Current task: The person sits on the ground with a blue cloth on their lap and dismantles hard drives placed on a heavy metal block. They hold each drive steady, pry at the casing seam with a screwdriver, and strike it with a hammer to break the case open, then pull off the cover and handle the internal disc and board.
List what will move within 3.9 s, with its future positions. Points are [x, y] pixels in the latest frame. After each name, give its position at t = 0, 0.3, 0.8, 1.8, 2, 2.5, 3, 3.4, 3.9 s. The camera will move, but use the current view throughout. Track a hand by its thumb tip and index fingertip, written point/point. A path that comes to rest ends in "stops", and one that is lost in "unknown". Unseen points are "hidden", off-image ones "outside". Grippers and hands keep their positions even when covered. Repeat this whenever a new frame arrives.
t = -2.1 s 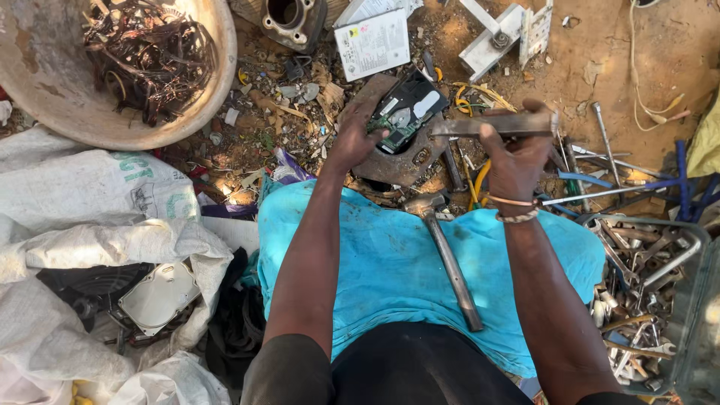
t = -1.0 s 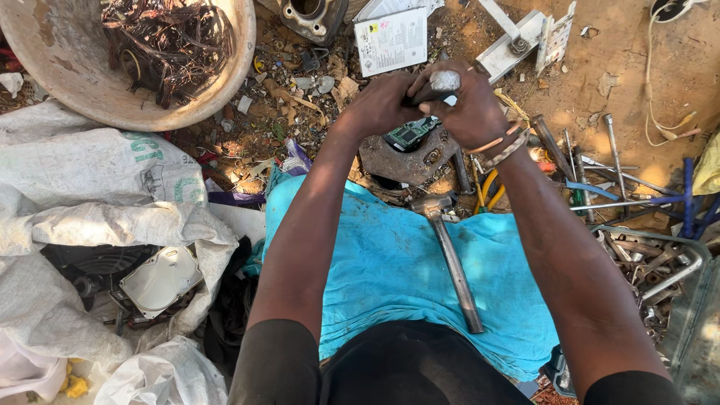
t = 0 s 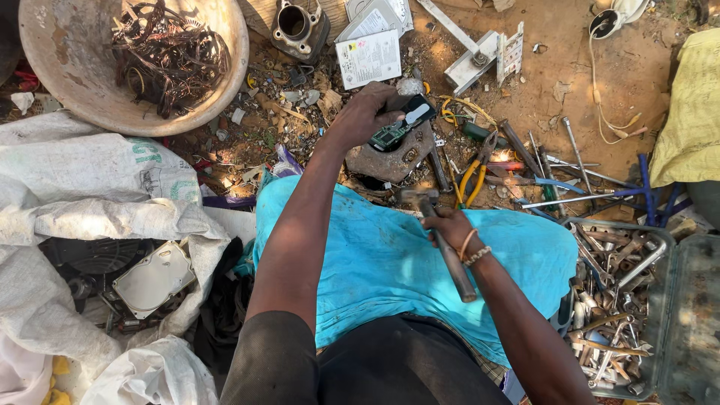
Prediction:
flat steel chisel: [402, 96] [401, 97] [399, 101] [398, 103] [394, 109] [390, 108] [396, 113] [397, 103] [399, 101]
metal-handled hammer: [443, 241] [492, 166] [497, 117] [527, 88] [433, 119] [430, 125] [438, 140] [448, 239] [442, 249]
left hand: [404, 118]/[398, 94] [404, 119]/[398, 94] [405, 120]/[395, 100] [403, 125]/[397, 108] [403, 123]/[395, 112] [404, 125]/[398, 95] [396, 133]/[401, 104] [389, 118]/[396, 92] [388, 120]/[391, 100]
right hand: [418, 219]/[420, 221] [481, 180]/[517, 137] [483, 148]/[533, 89] [503, 119]/[558, 64] [444, 135]/[459, 85] [438, 150]/[441, 89] [440, 159]/[461, 111] [435, 219]/[439, 203] [398, 112]/[416, 75]

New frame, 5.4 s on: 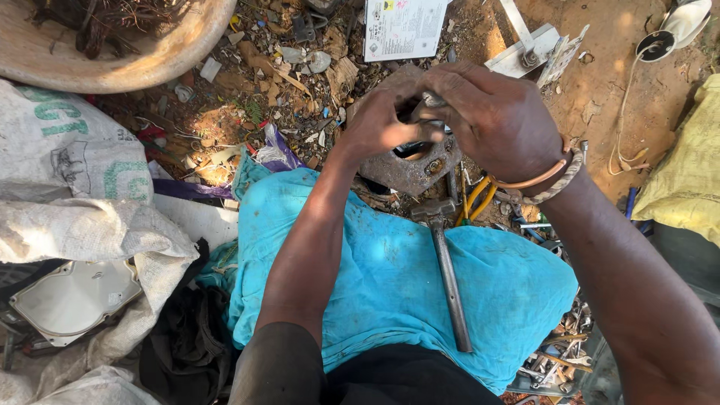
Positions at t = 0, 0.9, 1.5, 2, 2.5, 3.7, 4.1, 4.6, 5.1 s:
black hard drive with green circuit board: [419, 121] [413, 123] [438, 129] [439, 130] [440, 129] [440, 133] [433, 128] stops
flat steel chisel: [425, 101] [423, 113] [438, 103] [437, 100] [432, 101] [441, 104] [452, 93] [450, 99] [447, 102]
metal-handled hammer: [447, 272] [447, 272] [447, 272] [460, 276] [501, 230] [590, 263] [664, 277] outside outside
left hand: [436, 136]/[431, 105] [443, 142]/[451, 112] [447, 126]/[415, 123] [444, 125]/[423, 116] [443, 125]/[445, 107] [472, 127]/[477, 52] [450, 115]/[430, 117] [441, 120]/[464, 75] [442, 122]/[454, 85]
right hand: [438, 113]/[429, 82] [464, 134]/[431, 105] [479, 143]/[505, 120] [440, 250]/[449, 246] [502, 189]/[487, 197] [593, 232]/[552, 225] [639, 253]/[592, 234] outside/[654, 234] [652, 245]/[594, 211]

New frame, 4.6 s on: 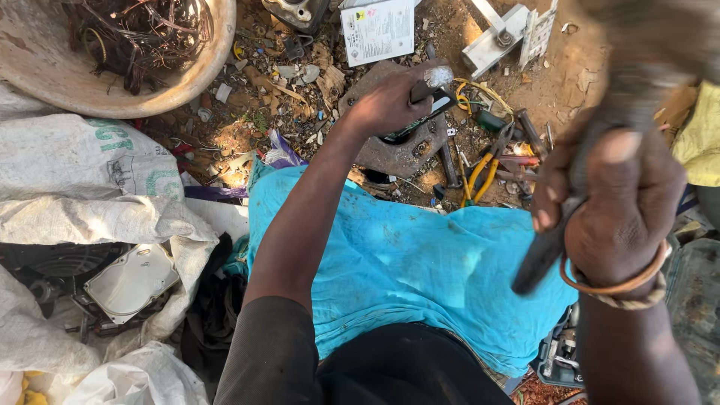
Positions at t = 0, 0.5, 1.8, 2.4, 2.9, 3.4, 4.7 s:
flat steel chisel: [429, 84] [428, 89] [428, 92] [423, 98] [411, 100] [411, 105] [443, 113]
metal-handled hammer: [602, 135] [593, 152] [501, 169] [547, 168] [492, 232] [470, 235] [468, 246]
left hand: [423, 105]/[439, 60] [427, 107]/[433, 72] [427, 118]/[434, 81] [427, 115]/[443, 83] [401, 128]/[400, 89] [379, 124]/[393, 96] [404, 138]/[396, 87]
right hand: [616, 145]/[562, 144] [568, 158]/[531, 144] [517, 130]/[490, 151] [568, 131]/[521, 165] [501, 196]/[482, 220] [452, 209]/[471, 197] [465, 124]/[488, 104]

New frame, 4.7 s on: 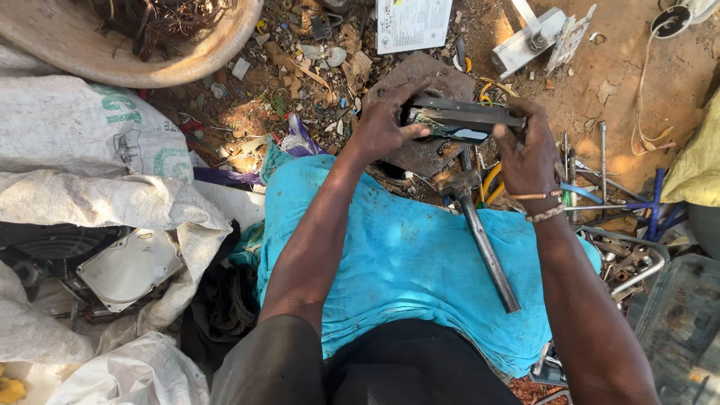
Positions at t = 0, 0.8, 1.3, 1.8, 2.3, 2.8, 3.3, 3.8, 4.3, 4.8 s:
black hard drive with green circuit board: [448, 126] [441, 125] [436, 149] [427, 131] [420, 124] [424, 118] [422, 118] [421, 113] [405, 122] [443, 103]
flat steel chisel: [472, 114] [463, 121] [450, 175] [442, 157] [456, 141] [434, 139] [448, 130] [454, 137] [463, 123] [434, 86]
left hand: [429, 136]/[426, 82] [423, 130]/[407, 80] [452, 175]/[426, 130] [432, 157]/[425, 119] [423, 143]/[420, 106] [444, 157]/[417, 107] [440, 163]/[415, 102] [442, 157]/[451, 96] [435, 137]/[451, 117] [442, 107]/[431, 71]
right hand: [496, 127]/[519, 109] [483, 140]/[492, 130] [448, 195]/[456, 183] [433, 188]/[454, 146] [457, 174]/[460, 127] [436, 166]/[450, 144] [468, 157]/[458, 127] [452, 153]/[476, 133] [447, 229]/[464, 211] [448, 219]/[452, 199]

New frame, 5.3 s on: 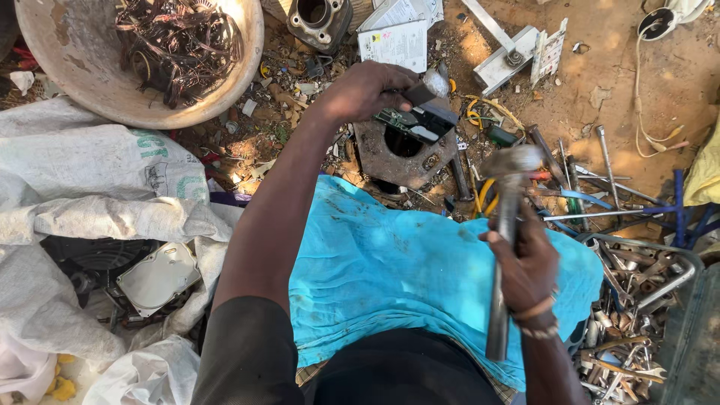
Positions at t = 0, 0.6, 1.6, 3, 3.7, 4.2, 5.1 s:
black hard drive with green circuit board: [414, 120] [422, 124] [450, 135] [446, 132] [418, 136] [411, 96] [397, 148]
flat steel chisel: [423, 90] [416, 101] [432, 116] [429, 126] [410, 133] [380, 90] [358, 179]
metal-handled hammer: [505, 242] [504, 186] [530, 191] [539, 174] [477, 208] [462, 253] hidden
left hand: [406, 110]/[417, 91] [404, 117]/[417, 94] [428, 129]/[432, 111] [425, 142]/[427, 119] [412, 150]/[423, 121] [392, 108]/[378, 85] [374, 179]/[364, 175]
right hand: [492, 233]/[517, 196] [495, 204]/[534, 150] [516, 207]/[555, 152] [523, 200]/[569, 141] [466, 199]/[484, 154] [450, 229]/[444, 220] [423, 174]/[423, 165]

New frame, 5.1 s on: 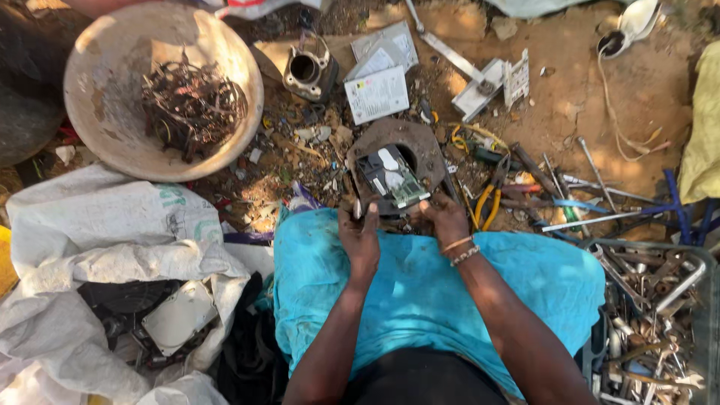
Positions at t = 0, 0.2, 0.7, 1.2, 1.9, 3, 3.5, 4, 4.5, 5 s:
black hard drive with green circuit board: [393, 178] [394, 182] [395, 175] [398, 174] [400, 168] [405, 177] [408, 165] [422, 158] [426, 159] [426, 153]
flat steel chisel: [358, 209] [365, 218] [385, 207] [451, 190] [483, 203] [467, 199] [463, 175] [467, 173] [469, 159] [478, 160]
left hand: [373, 207]/[363, 205] [376, 212]/[365, 209] [393, 217]/[384, 200] [428, 198]/[407, 172] [411, 178]/[399, 163] [422, 198]/[406, 178] [410, 190]/[396, 151] [431, 179]/[420, 145] [436, 182]/[437, 138] [460, 179]/[456, 117]
right hand: [419, 199]/[420, 191] [430, 200]/[436, 190] [408, 211]/[399, 189] [443, 195]/[454, 180] [471, 206]/[488, 198] [447, 192]/[456, 182] [438, 178]/[438, 159] [448, 175]/[458, 160] [444, 168]/[450, 150] [453, 163]/[465, 148]

